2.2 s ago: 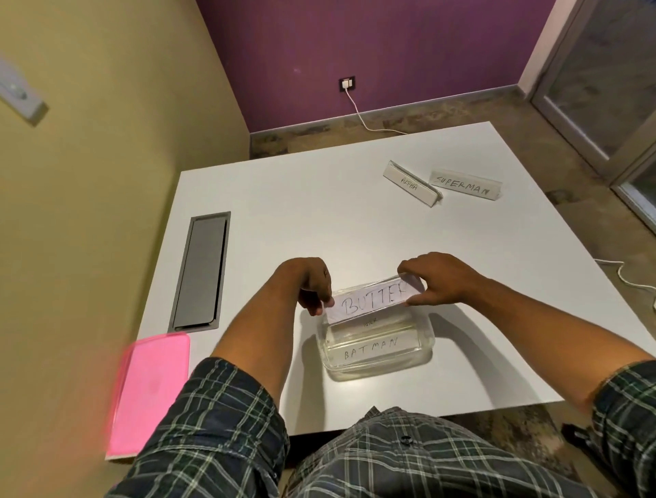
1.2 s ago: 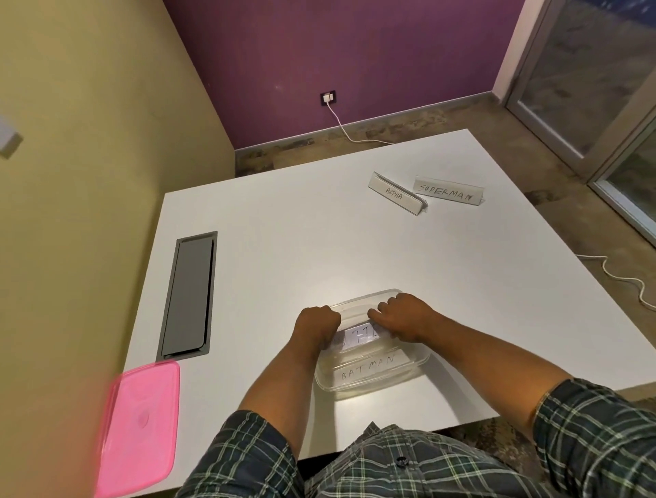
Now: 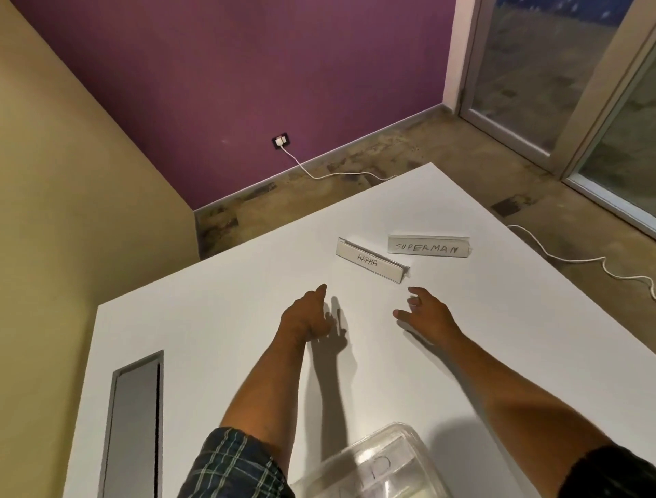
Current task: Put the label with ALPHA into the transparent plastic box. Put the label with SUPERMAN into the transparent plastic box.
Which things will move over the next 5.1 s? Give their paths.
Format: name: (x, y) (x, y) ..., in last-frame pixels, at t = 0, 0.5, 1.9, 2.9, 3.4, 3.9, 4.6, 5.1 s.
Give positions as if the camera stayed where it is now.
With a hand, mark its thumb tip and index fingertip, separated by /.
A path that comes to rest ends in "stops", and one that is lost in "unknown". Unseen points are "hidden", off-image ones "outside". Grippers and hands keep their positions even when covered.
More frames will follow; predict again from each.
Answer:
white label with ALPHA: (370, 261) (370, 260) (337, 404) outside stops
left hand: (333, 320)/(321, 284) (359, 267)/(334, 241) (270, 427)/(262, 429) outside outside outside (380, 313)/(358, 286) (409, 268)/(379, 239)
right hand: (395, 315)/(408, 293) (395, 288)/(405, 276) (394, 420)/(381, 370) outside/(416, 483) outside/(411, 485) outside/(404, 474) (451, 304)/(469, 276) (449, 269)/(478, 241)

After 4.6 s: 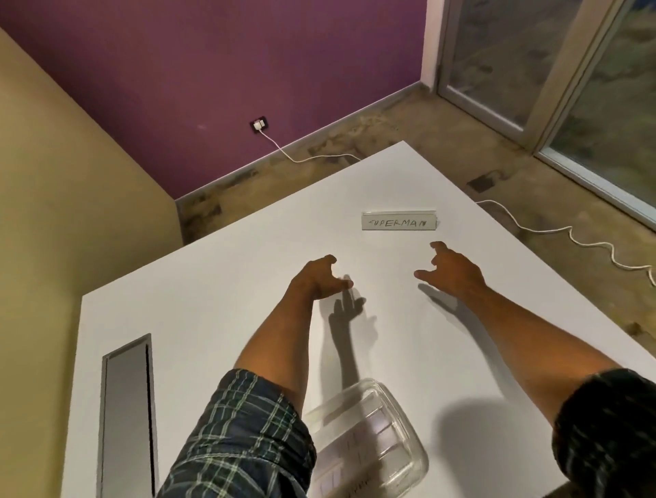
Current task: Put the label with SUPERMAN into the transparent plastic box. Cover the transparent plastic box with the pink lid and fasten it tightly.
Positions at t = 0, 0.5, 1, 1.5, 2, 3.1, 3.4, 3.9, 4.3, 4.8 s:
white label with SUPERMAN: (399, 221) (399, 221) (395, 222) (371, 254) (333, 335) (346, 425) (344, 432) (349, 426) (347, 437) (341, 440)
left hand: (351, 283)/(332, 260) (379, 242)/(352, 215) (384, 233)/(367, 220) (337, 259)/(327, 252) (285, 362)/(279, 352) (295, 470)/(291, 455) (286, 474)/(287, 460) (295, 468)/(294, 456) (304, 462)/(284, 460) outside/(179, 488)
right hand: (416, 271)/(433, 245) (417, 240)/(444, 213) (414, 235)/(432, 207) (403, 257)/(400, 230) (376, 348)/(366, 310) (384, 433)/(363, 402) (379, 419)/(352, 410) (370, 419)/(356, 408) (346, 440)/(347, 415) (228, 467)/(229, 443)

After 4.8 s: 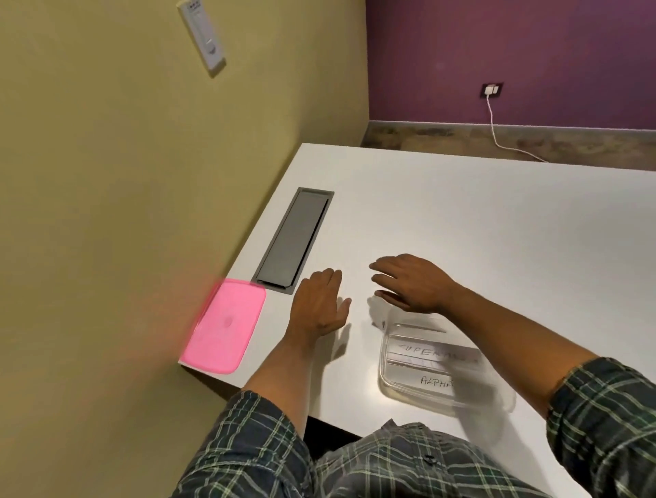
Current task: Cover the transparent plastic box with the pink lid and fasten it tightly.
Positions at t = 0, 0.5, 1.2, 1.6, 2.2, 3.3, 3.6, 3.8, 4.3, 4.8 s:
pink plastic lid: (224, 324) (224, 324) (225, 322) (229, 321) (228, 328) (370, 270) (427, 307) (452, 337) (447, 350) (445, 350)
left hand: (347, 300)/(337, 280) (257, 315)/(227, 288) (244, 345)/(198, 320) (245, 353)/(206, 322) (244, 359)/(195, 321) (322, 293)/(327, 292) (376, 319)/(369, 301) (401, 347)/(397, 311) (399, 334)/(394, 318) (396, 317)/(387, 319)
right hand: (380, 290)/(383, 279) (292, 279)/(284, 258) (239, 297)/(243, 268) (251, 290)/(255, 286) (255, 291)/(260, 293) (431, 255)/(426, 249) (486, 287)/(470, 278) (515, 315)/(503, 314) (494, 324)/(505, 329) (497, 327)/(510, 336)

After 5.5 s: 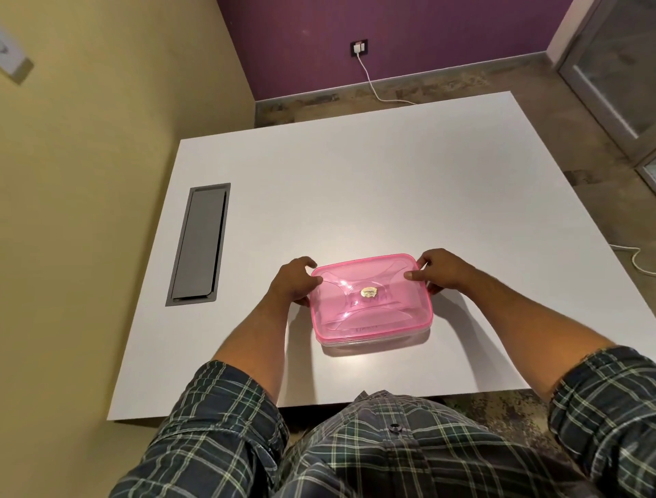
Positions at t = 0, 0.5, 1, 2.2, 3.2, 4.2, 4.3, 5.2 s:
left hand: (317, 279)/(315, 266) (328, 332)/(318, 253) (320, 329)/(316, 257) (334, 282)/(317, 271) (328, 269)/(314, 273) (320, 263)/(315, 276) stops
right hand: (407, 277)/(419, 271) (412, 308)/(408, 244) (421, 320)/(408, 242) (424, 326)/(413, 244) (406, 280)/(414, 259) (406, 259)/(416, 264) (405, 254)/(413, 261) (413, 248)/(415, 263)

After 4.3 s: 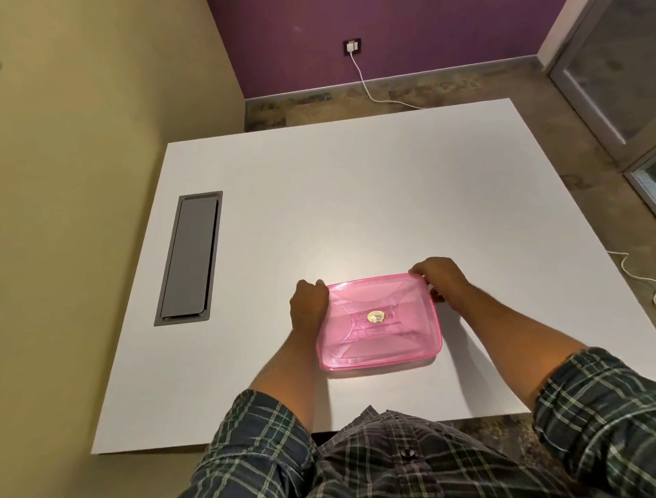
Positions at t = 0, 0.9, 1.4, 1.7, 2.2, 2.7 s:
left hand: (318, 284)/(315, 295) (323, 283)/(320, 292) (348, 370)/(323, 283) (341, 384)/(311, 295) (335, 380)/(304, 309) (340, 381)/(306, 307)
right hand: (411, 273)/(419, 279) (418, 265)/(420, 280) (361, 298)/(363, 278) (323, 310)/(322, 299) (315, 302)/(328, 304) (327, 300)/(328, 299)

